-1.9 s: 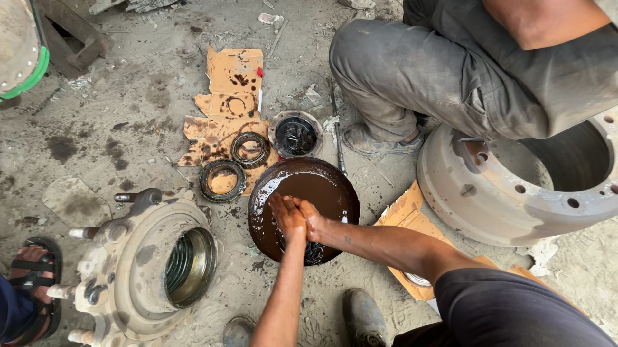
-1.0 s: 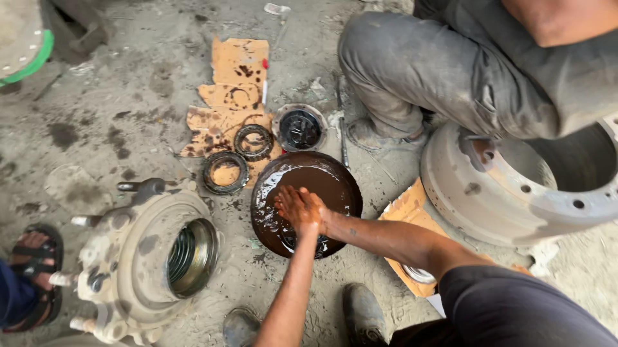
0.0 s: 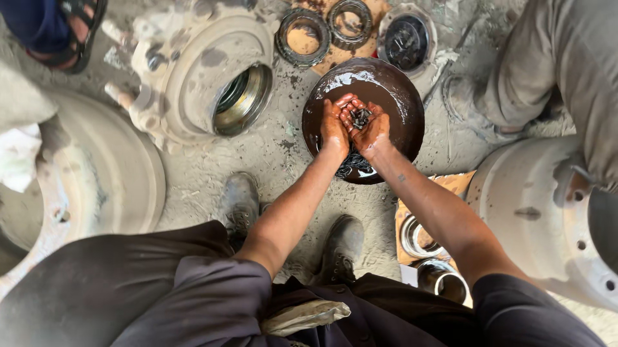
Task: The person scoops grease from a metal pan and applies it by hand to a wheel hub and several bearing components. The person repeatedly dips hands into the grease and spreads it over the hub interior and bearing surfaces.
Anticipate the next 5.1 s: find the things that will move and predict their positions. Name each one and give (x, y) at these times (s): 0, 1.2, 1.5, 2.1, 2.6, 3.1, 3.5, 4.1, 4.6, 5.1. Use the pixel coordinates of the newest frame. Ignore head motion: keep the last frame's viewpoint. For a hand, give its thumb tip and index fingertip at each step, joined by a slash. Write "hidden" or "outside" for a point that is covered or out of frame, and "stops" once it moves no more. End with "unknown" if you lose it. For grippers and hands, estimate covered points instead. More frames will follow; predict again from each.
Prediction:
handful of small metal bearing rollers: (360, 118) (344, 115) (346, 120) (348, 125) (342, 127) (346, 127) (355, 128) (358, 123) (368, 117) (361, 122)
left hand: (324, 100)/(349, 95) (335, 102)/(345, 96) (338, 107)/(345, 106) (341, 115)/(347, 117) (339, 113)/(343, 111) (341, 113)/(346, 118) (342, 116)/(348, 115) (346, 100)/(363, 111) (357, 97)/(380, 102) (342, 86)/(368, 86)
right hand: (370, 104)/(359, 104) (378, 95)/(354, 89) (390, 92)/(365, 89) (397, 110)/(435, 96) (383, 115)/(384, 116) (374, 110)/(373, 104) (361, 113)/(356, 119) (371, 114)/(360, 114) (377, 107)/(364, 105) (369, 110)/(357, 108)

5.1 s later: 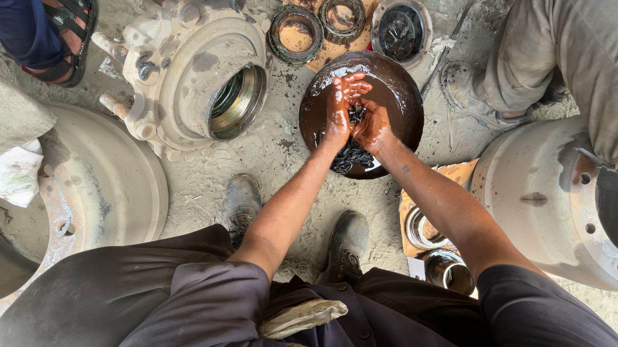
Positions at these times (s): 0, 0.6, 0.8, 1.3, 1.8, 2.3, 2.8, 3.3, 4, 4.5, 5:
handful of small metal bearing rollers: (357, 114) hidden hidden hidden hidden hidden hidden hidden hidden hidden (382, 226)
left hand: (334, 78)/(361, 76) (358, 123)/(348, 121) (362, 153)/(353, 147) (352, 128)/(350, 129) (351, 126)/(350, 125) (351, 127)/(350, 126) (351, 132)/(353, 125) (339, 146)/(343, 137) (329, 157)/(339, 136) stops
right hand: (364, 100)/(352, 99) (371, 87)/(370, 109) (377, 79)/(378, 103) (356, 85)/(363, 109) (360, 87)/(364, 110) (368, 89)/(370, 113) (370, 87)/(368, 110) (415, 149)/(414, 170) (474, 261)/(467, 275) (425, 229)/(417, 235) (403, 239)/(408, 223)

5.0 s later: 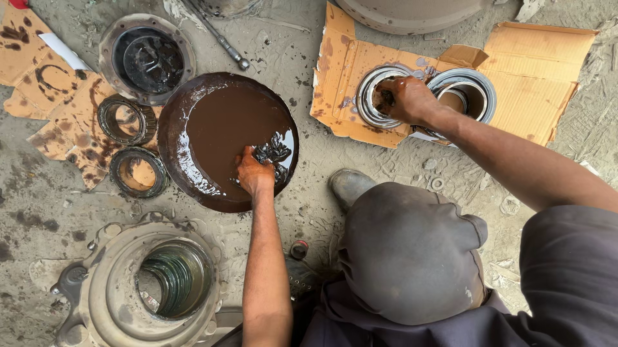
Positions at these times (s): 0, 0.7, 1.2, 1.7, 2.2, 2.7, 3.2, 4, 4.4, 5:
round metal hub cap: (148, 59) (148, 59) (148, 59) (148, 59) (142, 23) outside (166, 130) (214, 138) (216, 132) (207, 140)
black oil-soaked rag: (273, 154) (273, 154) (273, 154) (254, 154) (253, 136) (253, 136) (252, 142) (226, 104) (207, 165) (215, 99)
left hand: (269, 164)/(249, 145) (259, 149)/(254, 142) (262, 154)/(249, 146) (195, 118)/(190, 112) (155, 58)/(153, 55) outside (145, 126)/(162, 128) (195, 127)/(204, 121) (182, 129)/(204, 121) (186, 137)/(218, 152)
right hand: (394, 108)/(381, 88) (361, 87)/(355, 84) (266, 149)/(254, 139) (262, 164)/(241, 129) (270, 130)/(270, 128) (272, 141)/(269, 136) (269, 140)/(262, 127) (234, 114)/(224, 99) (219, 167)/(196, 148) (223, 100)/(221, 79)

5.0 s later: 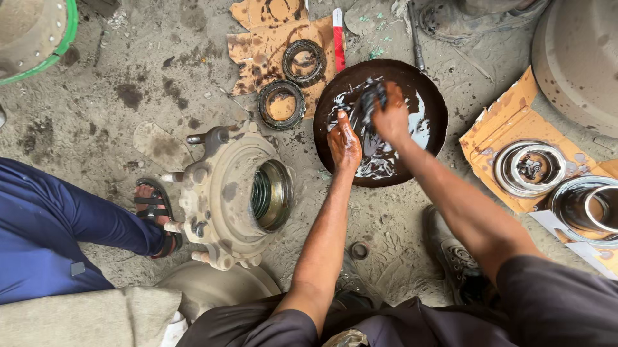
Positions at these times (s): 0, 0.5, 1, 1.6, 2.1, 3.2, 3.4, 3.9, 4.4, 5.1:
round metal hub cap: (360, 120) (356, 114) (362, 117) (356, 117) (361, 132) (364, 117) (364, 115) (357, 116) (358, 120) (353, 131)
black oil-soaked rag: (375, 96) (354, 121) (378, 95) (358, 115) (381, 105) (388, 91) (367, 111) (353, 118) (381, 117) (385, 133)
left hand: (342, 113)/(349, 139) (332, 108)/(343, 130) (341, 106)/(347, 133) (337, 114)/(343, 135) (345, 88)/(340, 113) (340, 107)/(345, 125) (345, 87)/(344, 112) (331, 101)/(341, 122) (333, 112)/(332, 137) (322, 115)/(325, 116)
right hand: (375, 101)/(383, 85) (360, 136)/(353, 115) (382, 96)/(388, 86) (364, 122)/(363, 110) (379, 109)/(385, 101) (383, 94)/(393, 85) (359, 114)/(366, 102) (358, 127)/(356, 112) (385, 116)/(396, 112) (384, 138)/(387, 124)

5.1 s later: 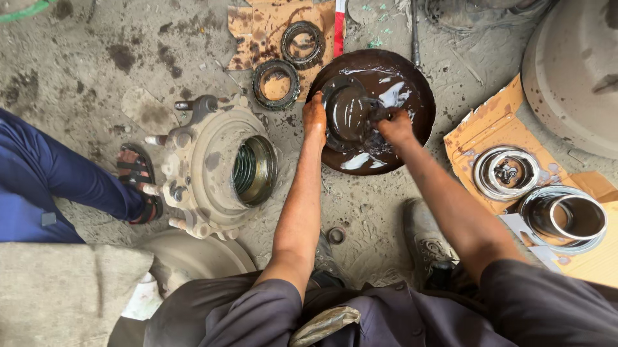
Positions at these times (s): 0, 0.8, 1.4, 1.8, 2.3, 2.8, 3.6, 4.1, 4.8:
round metal hub cap: (348, 114) (349, 108) (353, 111) (358, 100) (352, 125) (353, 112) (345, 85) (358, 101) (357, 110)
black oil-soaked rag: (379, 120) (365, 91) (343, 119) (370, 82) (367, 100) (375, 90) (378, 120) (383, 114) (375, 101)
left hand: (318, 94)/(321, 96) (324, 92)/(333, 101) (319, 83)/(324, 87) (331, 93)/(339, 116) (340, 88)/(330, 106) (340, 81)/(337, 108) (300, 84)/(312, 83) (315, 100)/(328, 111) (337, 97)/(344, 110)
right hand: (377, 124)/(382, 111) (367, 92)/(370, 79) (344, 132)/(344, 107) (372, 77)/(377, 70) (368, 99)/(369, 92) (379, 82)/(381, 80) (392, 93)/(379, 96) (383, 86)/(382, 88) (365, 89)/(366, 90)

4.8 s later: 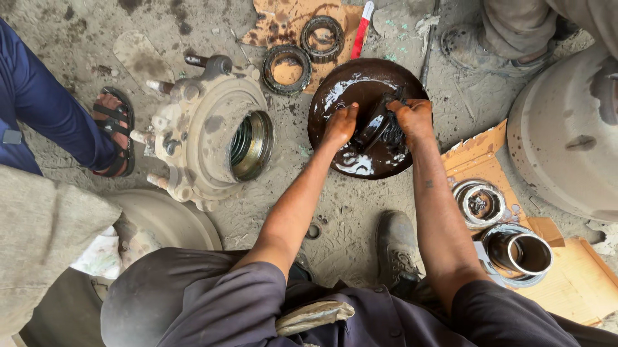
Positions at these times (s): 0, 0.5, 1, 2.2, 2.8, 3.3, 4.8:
round metal hub cap: (373, 123) (371, 123) (357, 116) (363, 108) (375, 112) (373, 104) hidden
black oil-soaked rag: (395, 120) (371, 133) (377, 130) (361, 129) (385, 109) (372, 101) hidden
left hand: (356, 105)/(356, 120) (369, 93)/(366, 91) (345, 86)/(345, 91) (338, 80)/(339, 84) (365, 88)/(361, 98) (360, 85)/(356, 106) (398, 111)/(394, 102)
right hand: (390, 107)/(390, 108) (382, 99)/(371, 107) (374, 150)/(378, 127) (356, 135)/(363, 119) (389, 108)/(402, 105) (366, 105)/(371, 100) (376, 128)/(372, 118)

